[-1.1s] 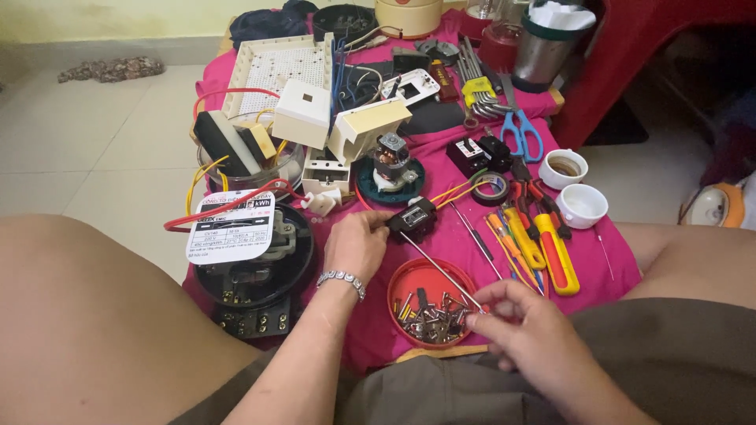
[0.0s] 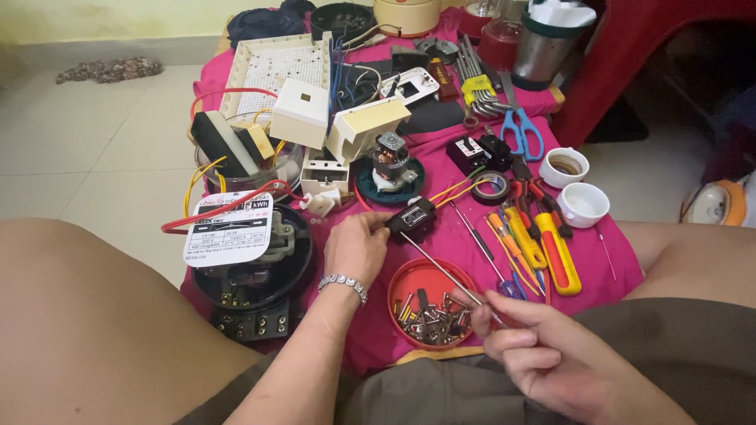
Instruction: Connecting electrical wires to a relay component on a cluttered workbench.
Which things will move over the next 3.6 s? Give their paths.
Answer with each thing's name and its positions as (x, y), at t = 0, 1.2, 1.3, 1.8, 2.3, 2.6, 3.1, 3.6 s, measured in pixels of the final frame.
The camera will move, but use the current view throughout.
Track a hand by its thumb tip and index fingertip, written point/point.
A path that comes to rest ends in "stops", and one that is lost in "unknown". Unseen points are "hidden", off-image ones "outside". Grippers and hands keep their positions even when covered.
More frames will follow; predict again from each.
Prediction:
right hand: (498, 296)/(459, 295) (499, 302)/(466, 292) (485, 310)/(459, 295) (476, 309)/(453, 291) (490, 301)/(462, 291) (477, 318)/(460, 288) (473, 314)/(451, 291) (497, 298)/(463, 287)

